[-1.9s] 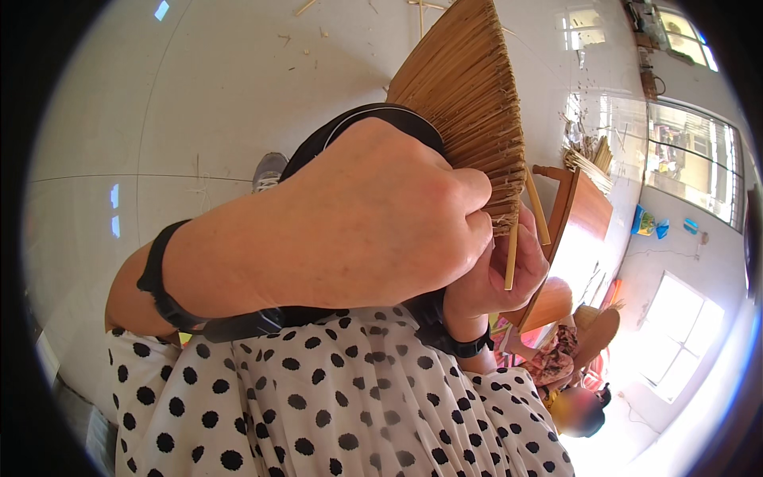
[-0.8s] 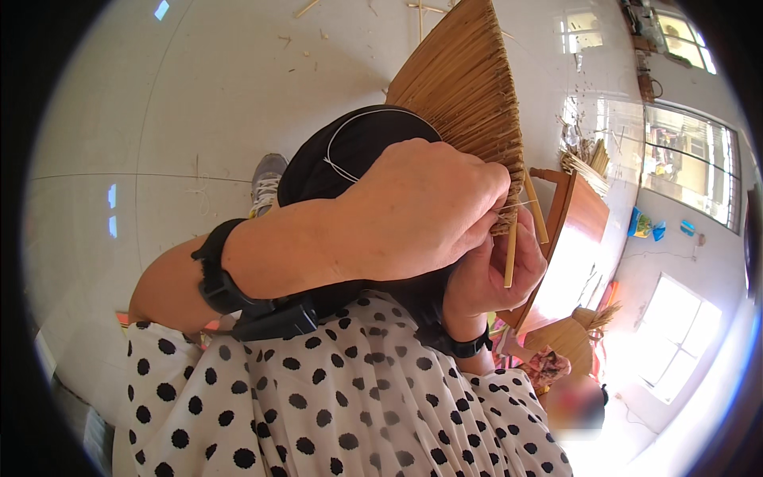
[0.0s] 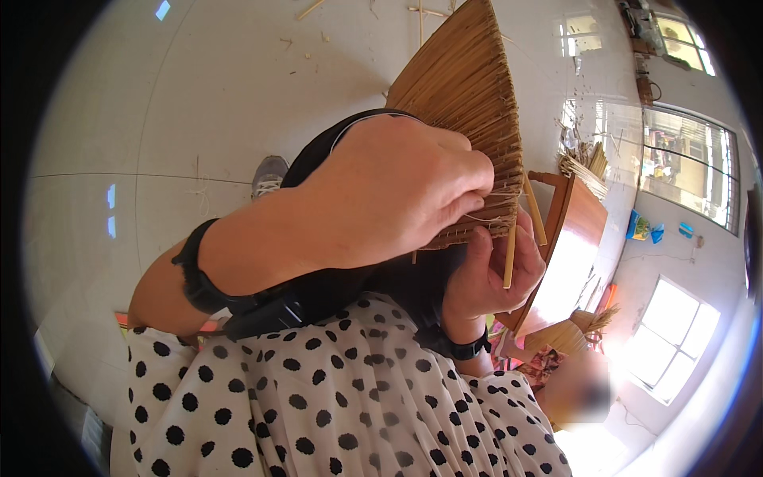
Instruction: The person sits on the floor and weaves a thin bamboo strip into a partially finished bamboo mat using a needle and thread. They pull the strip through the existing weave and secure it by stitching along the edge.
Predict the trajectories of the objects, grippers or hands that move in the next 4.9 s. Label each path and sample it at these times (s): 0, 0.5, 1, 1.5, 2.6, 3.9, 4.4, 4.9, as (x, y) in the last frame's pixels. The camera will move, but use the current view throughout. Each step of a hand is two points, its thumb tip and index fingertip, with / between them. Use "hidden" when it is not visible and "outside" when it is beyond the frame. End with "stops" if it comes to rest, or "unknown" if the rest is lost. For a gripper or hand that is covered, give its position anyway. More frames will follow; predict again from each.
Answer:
woven bamboo mat: (467, 101) (472, 116) (479, 130) (483, 126) (500, 120) (487, 122) (473, 121) (472, 115)
metal needle with white thread: (497, 202) (481, 198) (488, 212) (484, 200) (457, 190) (457, 191) (465, 196) (474, 200)
left hand: (463, 201)/(468, 191) (452, 200)/(447, 192) (453, 221)/(448, 212) (440, 192)/(459, 189) (431, 191)/(453, 187) (414, 189)/(442, 186) (417, 199)/(440, 194) (430, 211)/(419, 212)
right hand: (469, 228)/(516, 227) (468, 228)/(513, 228) (476, 233)/(525, 233) (466, 229)/(511, 232) (439, 196)/(481, 197) (443, 191)/(487, 192) (449, 197)/(489, 194) (453, 202)/(494, 197)

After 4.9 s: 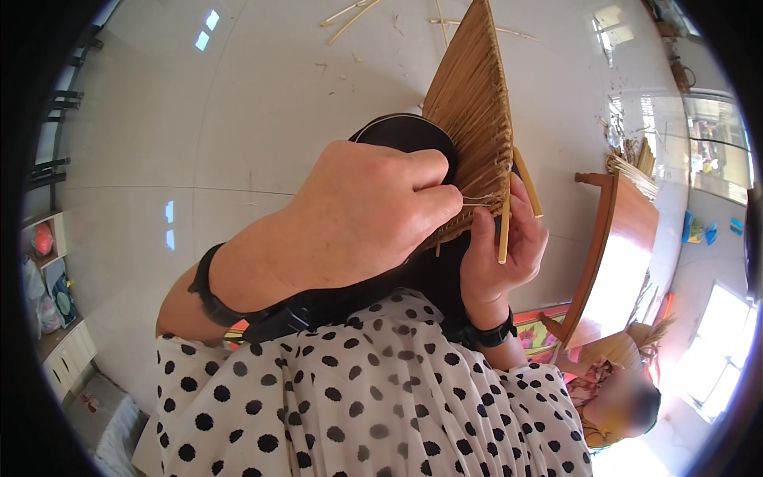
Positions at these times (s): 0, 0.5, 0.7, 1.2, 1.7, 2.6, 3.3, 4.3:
left hand: (432, 212)/(419, 214) (430, 209)/(419, 207) (429, 208)/(439, 202) (430, 214)/(441, 209) (438, 223)/(452, 218) (424, 212)/(442, 207) (431, 202)/(447, 194) (425, 203)/(444, 195)

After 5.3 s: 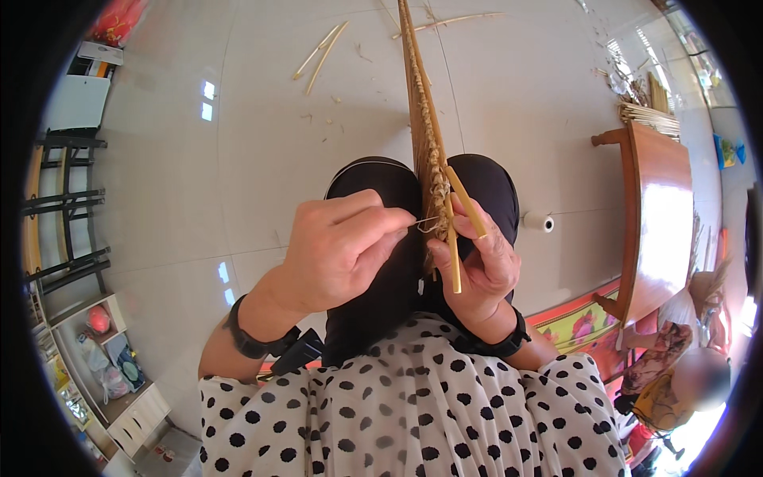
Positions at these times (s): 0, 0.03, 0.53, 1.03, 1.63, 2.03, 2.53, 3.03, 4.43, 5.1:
left hand: (395, 227)/(400, 222) (395, 227)/(401, 222) (402, 225)/(408, 220) (405, 223)/(412, 219) (401, 225)/(407, 216) (392, 231)/(397, 221) (412, 225)/(416, 211) (403, 227)/(417, 215) (403, 231)/(404, 222) (385, 237)/(409, 217)

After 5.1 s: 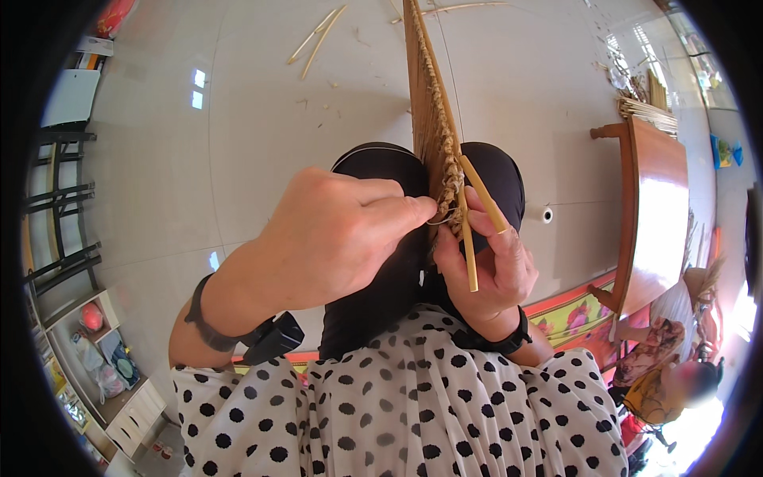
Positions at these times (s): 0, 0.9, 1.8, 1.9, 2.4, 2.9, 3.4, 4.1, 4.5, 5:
woven bamboo mat: (434, 125) (441, 121) (440, 121) (439, 121) (439, 121) (439, 121) (443, 119) (449, 109) (453, 117) (440, 120)
metal needle with white thread: (439, 207) (438, 206) (416, 214) (417, 213) (420, 208) (479, 200) (482, 199) (485, 191) (488, 188) (470, 171)
left hand: (394, 231)/(422, 210) (395, 223)/(419, 208) (381, 223)/(391, 214) (385, 224)/(391, 215) (385, 213)/(391, 213) (419, 212)/(417, 209) (421, 209)/(423, 194) (405, 159)/(454, 140) (413, 195)/(476, 172) (410, 123)/(452, 125)
right hand: (443, 222)/(471, 208) (439, 219)/(469, 207) (432, 219)/(462, 204) (432, 219)/(461, 205) (433, 220)/(463, 201) (434, 221)/(465, 195) (437, 215)/(464, 200) (437, 215)/(463, 205) (446, 219)/(466, 209) (418, 283)/(413, 279)

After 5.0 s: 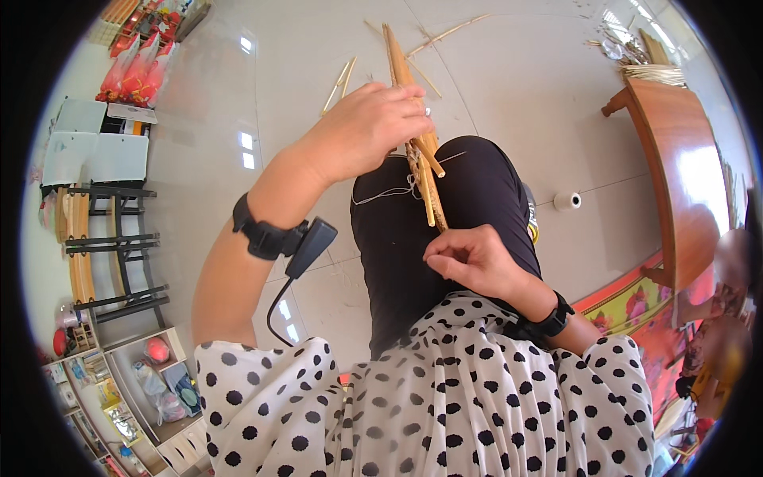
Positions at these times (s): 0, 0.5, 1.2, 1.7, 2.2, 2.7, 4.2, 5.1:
woven bamboo mat: (414, 125) (396, 151) (487, 158) (476, 170) (461, 157) (449, 162) (440, 130) (427, 122)
metal needle with white thread: (449, 157) (455, 160) (462, 163) (501, 200) (493, 243) (475, 251) (240, 212) (420, 172)
left hand: (394, 134)/(422, 126) (353, 137)/(359, 134) (457, 202)/(448, 193) (513, 239)/(502, 208) (494, 246)/(492, 221) (485, 248)/(481, 237) (224, 218)/(225, 213) (435, 174)/(430, 169)
right hand: (431, 261)/(428, 259) (412, 277)/(408, 276) (505, 177)/(503, 178) (541, 195)/(541, 197) (518, 218)/(530, 209) (499, 226)/(519, 215) (489, 133)/(504, 133) (465, 146)/(485, 139)

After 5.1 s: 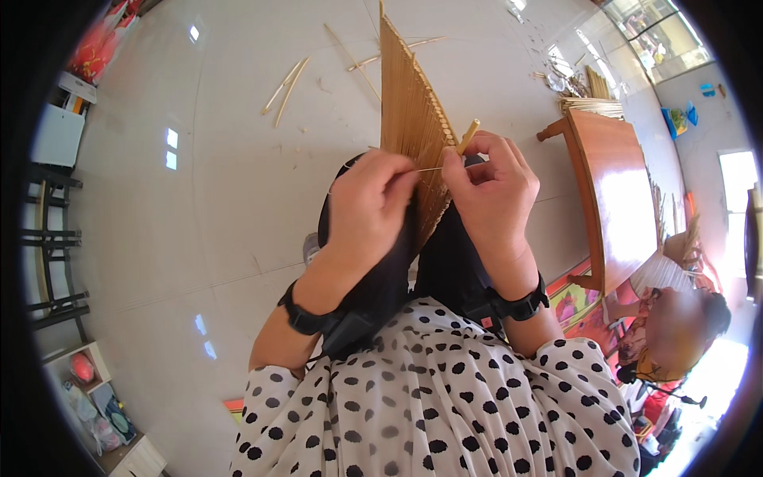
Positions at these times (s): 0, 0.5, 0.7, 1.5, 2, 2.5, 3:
metal needle with white thread: (393, 174) (329, 164) (329, 162) (364, 165) (386, 169) (382, 177) (388, 165)
left hand: (407, 178)/(405, 172) (340, 178)/(351, 174) (339, 175)/(350, 174) (355, 157)/(363, 156) (368, 173)/(373, 164) (370, 185)/(371, 174) (376, 162)/(377, 156)
right hand: (446, 153)/(465, 149) (422, 174)/(452, 166) (416, 187)/(448, 169) (431, 176)/(449, 165) (435, 192)/(458, 178) (437, 198)/(458, 181) (458, 160)/(474, 152)

